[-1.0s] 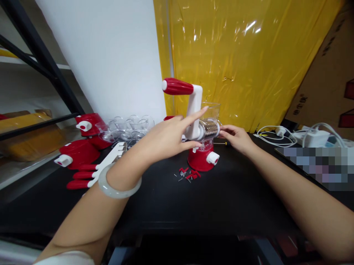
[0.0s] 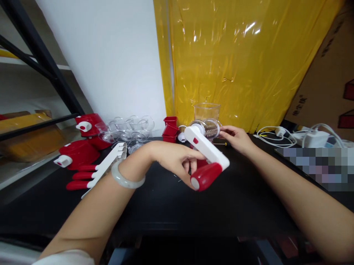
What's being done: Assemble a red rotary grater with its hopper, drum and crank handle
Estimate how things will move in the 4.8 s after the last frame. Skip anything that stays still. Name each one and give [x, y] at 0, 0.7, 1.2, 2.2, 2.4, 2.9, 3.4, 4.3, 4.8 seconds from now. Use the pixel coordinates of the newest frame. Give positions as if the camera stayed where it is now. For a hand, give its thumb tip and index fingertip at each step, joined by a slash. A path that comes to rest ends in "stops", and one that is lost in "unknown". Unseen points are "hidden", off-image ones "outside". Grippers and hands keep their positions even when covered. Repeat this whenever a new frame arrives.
white crank with red grip and red button: [209, 153] [182, 152] [187, 157] [181, 153] stops
red food pusher: [171, 122] [171, 122] [171, 122] [171, 123] [171, 114] [186, 76] [198, 79] [203, 95] [204, 101]
left hand: [194, 189]/[208, 173] [190, 159]/[187, 147] [188, 154]/[182, 147] [168, 126]/[168, 124] [167, 115]/[167, 113] [180, 79]/[178, 77] [194, 81]/[186, 78] [195, 93]/[194, 84] [201, 98]/[205, 94]
right hand: [218, 133]/[216, 130] [218, 133]/[216, 130] [218, 133]/[216, 130] [218, 133]/[216, 131] [218, 134]/[216, 131] [217, 86]/[222, 74] [200, 91]/[207, 59] [205, 91]/[205, 87] [206, 99]/[208, 97]

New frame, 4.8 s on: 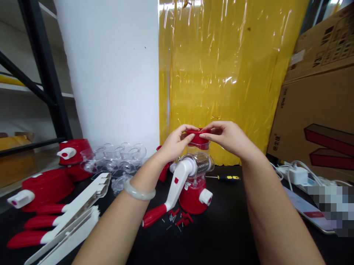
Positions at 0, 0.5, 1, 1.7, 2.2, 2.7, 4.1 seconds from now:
left hand: [195, 134]/[199, 131] [198, 140]/[200, 133] [200, 143]/[202, 134] [199, 144]/[201, 135] [199, 144]/[201, 135] [199, 145]/[202, 136] [200, 148]/[203, 138]
right hand: [200, 135]/[201, 134] [198, 141]/[204, 142] [198, 142]/[205, 145] [199, 144]/[206, 146] stops

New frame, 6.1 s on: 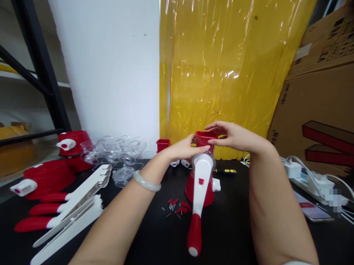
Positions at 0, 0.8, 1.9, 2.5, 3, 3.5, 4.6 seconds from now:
red rotary grater body with clear hopper: [201, 173] [204, 173] [211, 171] [212, 166] [231, 141] [240, 144] [239, 149]
white crank with red grip and red button: [199, 199] [217, 198] [239, 191] [240, 186] [251, 157] [252, 156] [251, 161]
red food pusher: [206, 140] [209, 140] [216, 141] [222, 138] [241, 115] [250, 125] [245, 130]
right hand: [209, 142]/[205, 131] [202, 143]/[216, 115] [211, 143]/[222, 124] [218, 139]/[230, 120] [237, 113]/[257, 102] [244, 121]/[267, 116] [236, 135]/[255, 127]

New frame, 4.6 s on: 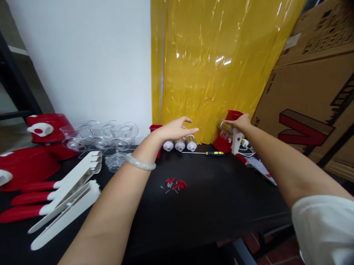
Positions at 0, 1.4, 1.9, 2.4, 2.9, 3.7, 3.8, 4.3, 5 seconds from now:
white crank arm with red grip: [65, 180] [65, 180] [65, 180] [65, 180] [68, 175] [68, 165] [67, 164] [118, 151] [158, 165]
left hand: [200, 131]/[192, 123] [194, 122]/[189, 119] [152, 135]/[146, 135] [85, 168]/[72, 171] [76, 170]/[80, 162] [84, 160]/[72, 158] [81, 159]/[69, 157] [114, 153]/[116, 144] [158, 167]/[160, 166]
right hand: [225, 122]/[241, 115] [224, 122]/[236, 123] [210, 133]/[213, 127] [202, 146]/[202, 145] [202, 147]/[201, 147] [201, 147]/[200, 147] [201, 147]/[201, 147] [201, 148]/[200, 148] [200, 149]/[199, 150]

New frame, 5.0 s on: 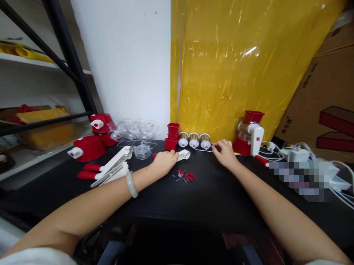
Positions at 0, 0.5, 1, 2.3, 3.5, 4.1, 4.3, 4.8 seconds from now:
white crank cover: [115, 176] [115, 176] [123, 160] [174, 148] [179, 154] stops
small red clip: hidden hidden hidden hidden hidden [185, 172] [187, 170] [189, 165]
left hand: [172, 158]/[174, 158] [139, 166]/[138, 153] [126, 166]/[124, 160] [181, 145]/[174, 147] [176, 159]/[174, 158] stops
right hand: [213, 147]/[212, 148] [213, 147]/[213, 148] [213, 147]/[213, 148] [210, 149]/[209, 150] [193, 168]/[191, 168] [188, 171]/[186, 171] [189, 170]/[190, 170] [195, 165]/[190, 165]

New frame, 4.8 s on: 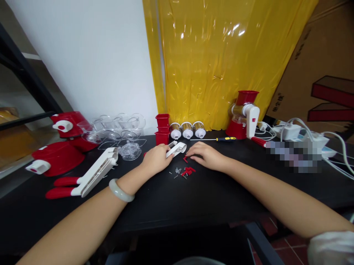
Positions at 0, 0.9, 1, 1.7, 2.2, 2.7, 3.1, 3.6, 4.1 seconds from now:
white crank arm with red grip: [170, 152] [172, 149] [173, 149] [169, 158] [173, 172] [175, 177] stops
white crank cover: [175, 149] [178, 143] [177, 141] [171, 132] [179, 143] [184, 147] [184, 148] [185, 149] [183, 145]
small red clip: [185, 159] [195, 156] [195, 154] [189, 148] [188, 151] [188, 155] stops
left hand: [174, 155]/[171, 154] [179, 152]/[172, 139] [178, 151]/[171, 138] [172, 141]/[173, 133] [181, 145]/[183, 147] [186, 151]/[186, 153] [186, 151]/[187, 154] [187, 151]/[189, 154] [185, 150]/[187, 151]
right hand: [192, 158]/[187, 159] [195, 158]/[189, 155] [195, 158]/[189, 154] [192, 151]/[190, 149] [191, 158]/[190, 151] [190, 159]/[188, 156] [189, 160]/[187, 156] stops

